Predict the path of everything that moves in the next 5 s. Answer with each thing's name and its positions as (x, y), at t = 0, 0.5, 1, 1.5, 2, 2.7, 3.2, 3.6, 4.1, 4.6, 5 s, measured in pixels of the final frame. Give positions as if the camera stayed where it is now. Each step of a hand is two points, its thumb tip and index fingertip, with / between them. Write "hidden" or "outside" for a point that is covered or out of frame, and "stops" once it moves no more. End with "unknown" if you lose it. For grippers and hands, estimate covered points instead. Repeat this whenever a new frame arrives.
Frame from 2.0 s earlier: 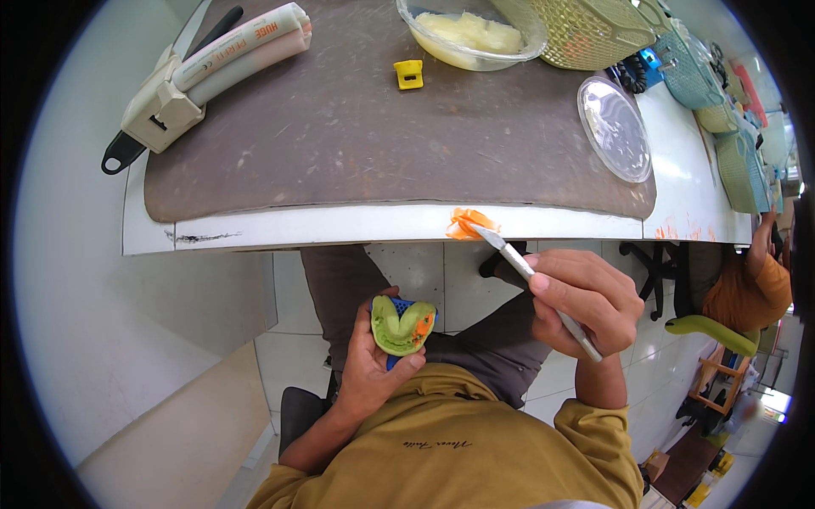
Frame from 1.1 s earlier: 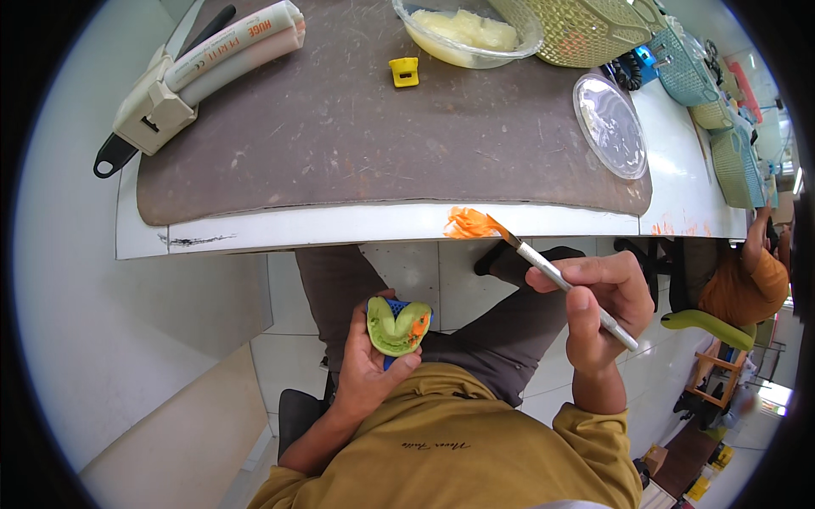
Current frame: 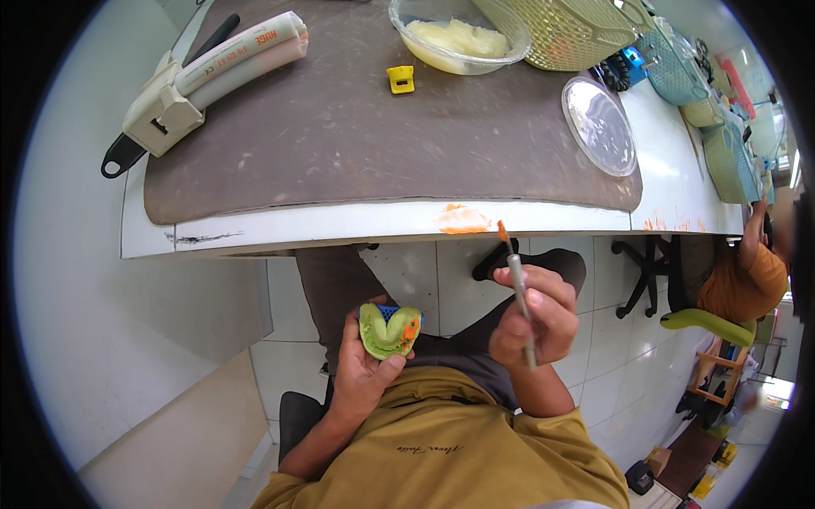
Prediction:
blue dental tray with green impression: (388, 331) (385, 331) (388, 327) (387, 322) (391, 323) (413, 344) (411, 344) (411, 344) (408, 346) stops
silver craft knife: (520, 288) (483, 289) (539, 283) (539, 277) (560, 306) (574, 366) (557, 370) (546, 381) (546, 396) (534, 399) (541, 402)
left hand: (406, 355)/(380, 304) (392, 351)/(377, 303) (361, 332)/(374, 292) (364, 343)/(370, 295) (371, 362)/(363, 297) (394, 390)/(377, 311) (394, 391)/(374, 312) (395, 393)/(377, 311) (389, 390)/(380, 317) stops
right hand: (509, 335)/(530, 290) (466, 309)/(485, 294) (557, 283)/(551, 277) (559, 265)/(539, 267) (590, 340)/(578, 295) (552, 367)/(576, 348) (523, 367)/(550, 351) (500, 370)/(524, 351) (505, 376)/(529, 362) (497, 376)/(522, 364) (503, 383)/(534, 370)

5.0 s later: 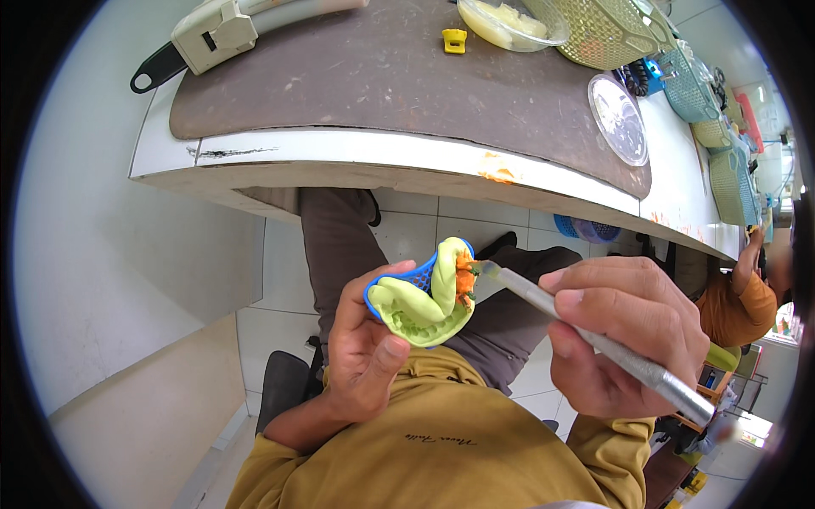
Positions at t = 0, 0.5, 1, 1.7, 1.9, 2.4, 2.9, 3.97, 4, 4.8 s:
silver craft knife: (583, 331) (576, 330) (567, 332) (562, 336) (561, 336) (562, 338) (563, 343) (561, 344) (559, 343) (568, 339)
right hand: (543, 313)/(579, 292) (533, 311)/(566, 285) (524, 308)/(555, 287) (519, 312)/(551, 290) (518, 309)/(549, 288) (518, 315)/(552, 295) (519, 321)/(551, 300) (520, 316)/(550, 297) (521, 316)/(552, 299) (528, 312)/(561, 295)

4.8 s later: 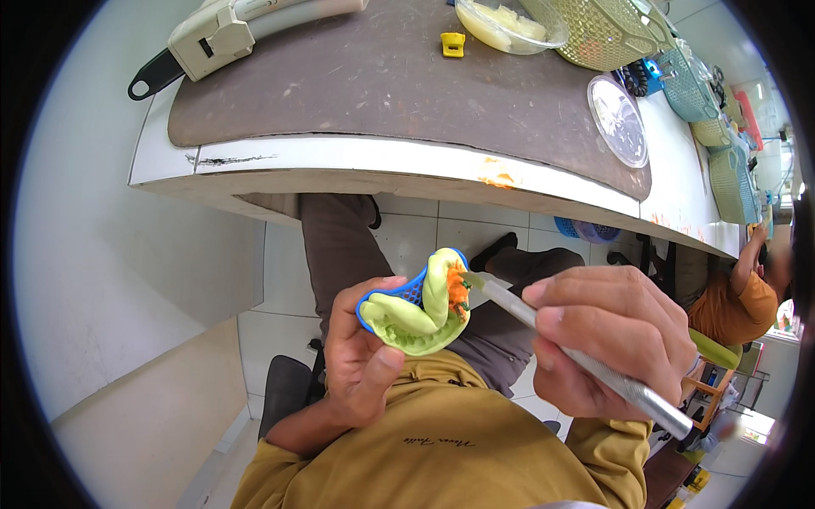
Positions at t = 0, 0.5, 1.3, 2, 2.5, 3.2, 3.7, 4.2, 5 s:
blue dental tray with green impression: (416, 305) (416, 306) (415, 306) (415, 307) (413, 307) (391, 292) (381, 278) (361, 264) (362, 262)
silver craft knife: (568, 346) (574, 343) (571, 344) (574, 338) (574, 333) (614, 296) (552, 252) (538, 236) (588, 250)
left hand: (396, 354)/(378, 273) (395, 352)/(384, 273) (395, 350)/(384, 274) (393, 350)/(383, 275) (392, 351)/(384, 275) (366, 331)/(359, 262) (357, 313)/(351, 248) (339, 281)/(340, 243) (343, 280)/(344, 245)
right hand: (528, 319)/(561, 302) (538, 320)/(567, 301) (529, 318)/(558, 299) (533, 313)/(562, 293) (538, 317)/(568, 294) (610, 299)/(636, 283) (553, 248)/(555, 245) (552, 248)/(546, 235) (606, 245)/(590, 239)

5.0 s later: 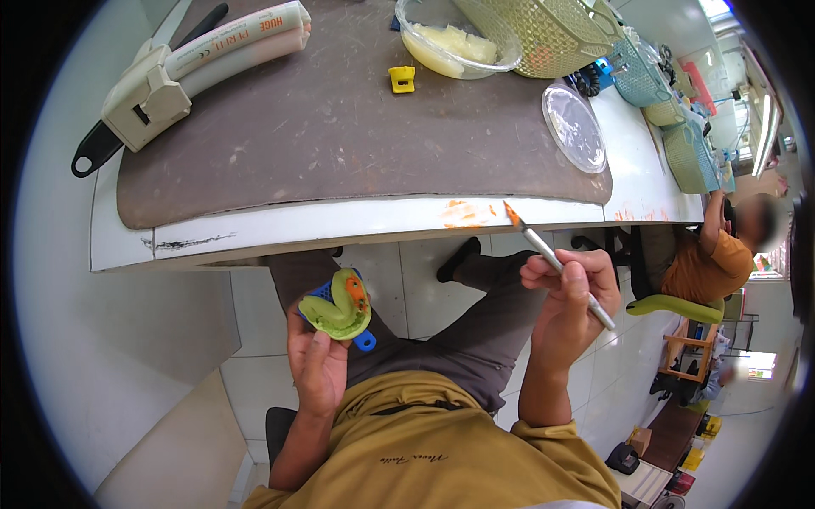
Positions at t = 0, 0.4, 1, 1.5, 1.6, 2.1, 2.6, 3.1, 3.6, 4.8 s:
silver craft knife: (559, 266) (538, 286) (507, 299) (525, 291) (531, 286) (525, 289) (550, 286) (540, 264) (519, 293) (552, 289)
right hand: (576, 260)/(559, 254) (550, 290)/(542, 270) (500, 309)/(515, 295) (522, 293)/(534, 281) (521, 291)/(532, 276) (514, 294)/(527, 279) (550, 288)/(554, 275) (562, 252)/(543, 258) (500, 311)/(522, 289) (580, 292)/(553, 281)

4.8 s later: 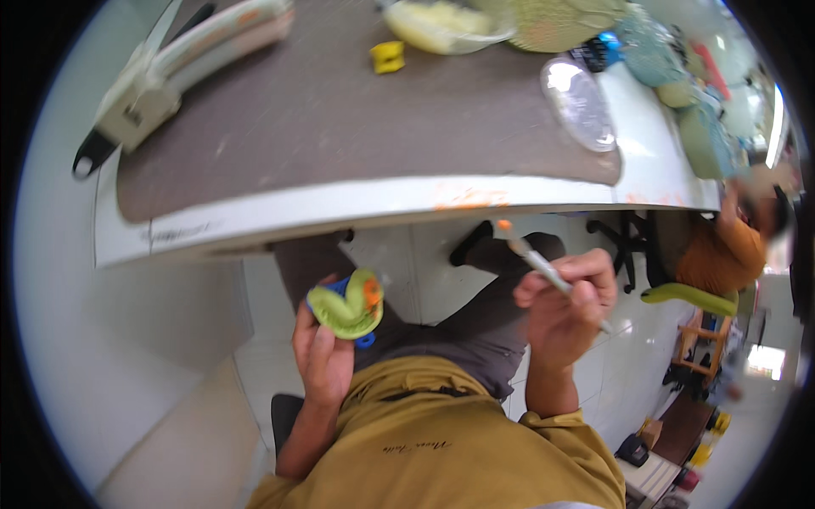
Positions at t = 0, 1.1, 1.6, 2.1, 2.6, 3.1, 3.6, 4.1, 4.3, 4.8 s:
blue dental tray with green impression: (346, 305) (420, 386) (417, 382) (418, 388) (416, 388) (409, 377) (409, 371) (411, 371) (411, 373) (413, 385)
silver craft knife: (556, 279) (547, 390) (546, 386) (545, 385) (544, 384) (534, 388) stops
left hand: (326, 326)/(327, 279) (370, 422)/(388, 329) (369, 416)/(384, 327) (381, 427)/(388, 327) (376, 425)/(389, 338) (357, 406)/(364, 323) (354, 395)/(375, 317) (351, 391)/(373, 316) (356, 397)/(375, 318) (369, 424)/(382, 336)
right hand: (587, 283)/(559, 269) (533, 386)/(531, 378) (535, 381)/(530, 375) (537, 384)/(528, 372) (533, 383)/(526, 372) (516, 381)/(521, 379) stops

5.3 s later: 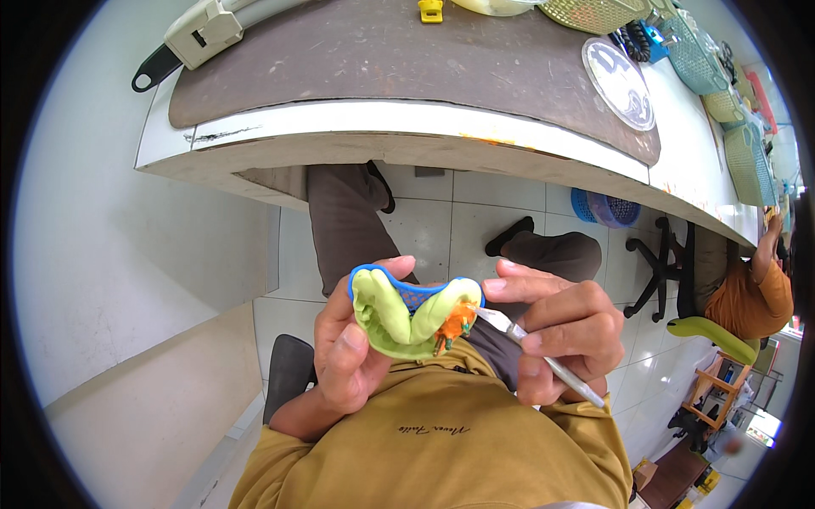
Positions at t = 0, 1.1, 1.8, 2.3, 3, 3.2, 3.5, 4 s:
blue dental tray with green impression: (411, 313) (413, 304) (420, 303) (417, 303) (422, 303) (423, 303) (426, 301) (423, 290)
silver craft knife: (536, 350) (536, 347) (534, 348) (531, 345) (531, 350) (531, 351) (533, 351) (575, 334)
left hand: (352, 333)/(386, 252) (345, 310)/(380, 244) (352, 297)/(394, 239) (349, 299)/(391, 243) (344, 287)/(397, 242) (344, 285)/(396, 241) (350, 282)/(400, 238) (357, 283)/(409, 229)
right hand: (514, 338)/(530, 332) (518, 335)/(529, 329) (515, 336)/(529, 335) (511, 330)/(525, 328) (511, 335)/(528, 335) (511, 335)/(528, 335) (511, 336)/(528, 336) (570, 339)/(583, 321)

